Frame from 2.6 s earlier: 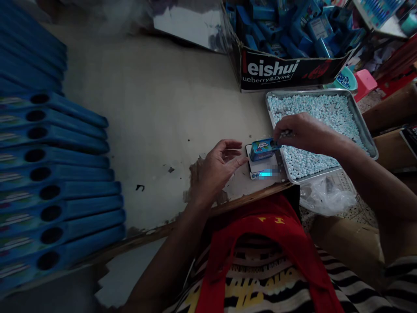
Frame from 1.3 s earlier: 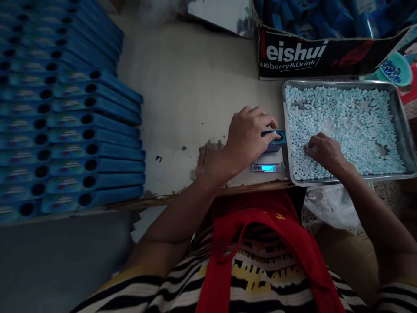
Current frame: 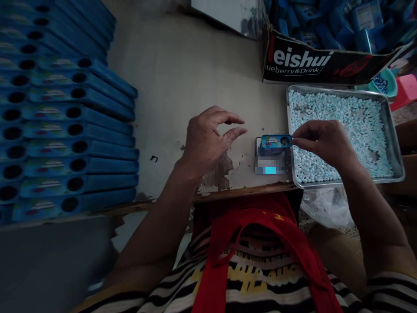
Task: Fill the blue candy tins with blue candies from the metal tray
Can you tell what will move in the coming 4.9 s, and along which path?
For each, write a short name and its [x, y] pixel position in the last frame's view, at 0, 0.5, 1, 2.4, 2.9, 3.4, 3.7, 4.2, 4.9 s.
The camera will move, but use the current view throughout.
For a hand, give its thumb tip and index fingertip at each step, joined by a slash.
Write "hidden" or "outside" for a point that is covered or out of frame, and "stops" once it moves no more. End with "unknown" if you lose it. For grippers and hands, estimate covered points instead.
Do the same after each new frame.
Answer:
small digital scale: [270, 160] [270, 160] [270, 160] [270, 160] [273, 154] [269, 154] [264, 147] [235, 96] [243, 84]
left hand: [251, 127]/[245, 125] [254, 141]/[252, 130] [274, 153]/[278, 127] [161, 70]/[145, 58] [185, 124]/[192, 107] [212, 166]/[219, 150] [222, 165]/[221, 150] unknown
right hand: [291, 140]/[292, 140] [282, 138]/[283, 138] [302, 154]/[305, 157] [304, 143]/[303, 143] [264, 175]/[259, 170] [264, 176]/[263, 135] [261, 165]/[254, 126] [239, 114]/[222, 82] [354, 13]/[348, 18]

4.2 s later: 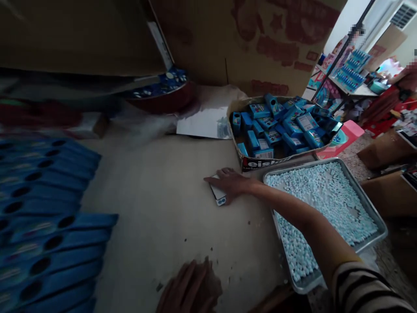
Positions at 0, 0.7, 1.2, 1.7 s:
small digital scale: [220, 190] [226, 178] stops
right hand: [225, 202]/[206, 179] [297, 124]/[295, 126] [322, 169]/[322, 170] [300, 202]/[298, 203]

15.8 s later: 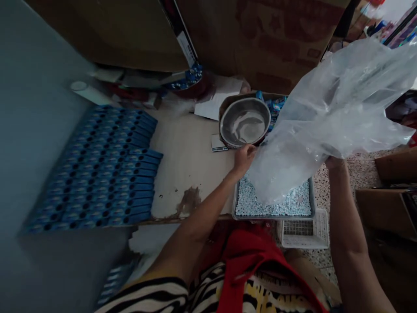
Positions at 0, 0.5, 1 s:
large clear plastic bag: [326, 122] [330, 131] [329, 145]
left hand: [256, 153]/[257, 149] [257, 162]/[256, 165] [242, 132]/[241, 132]

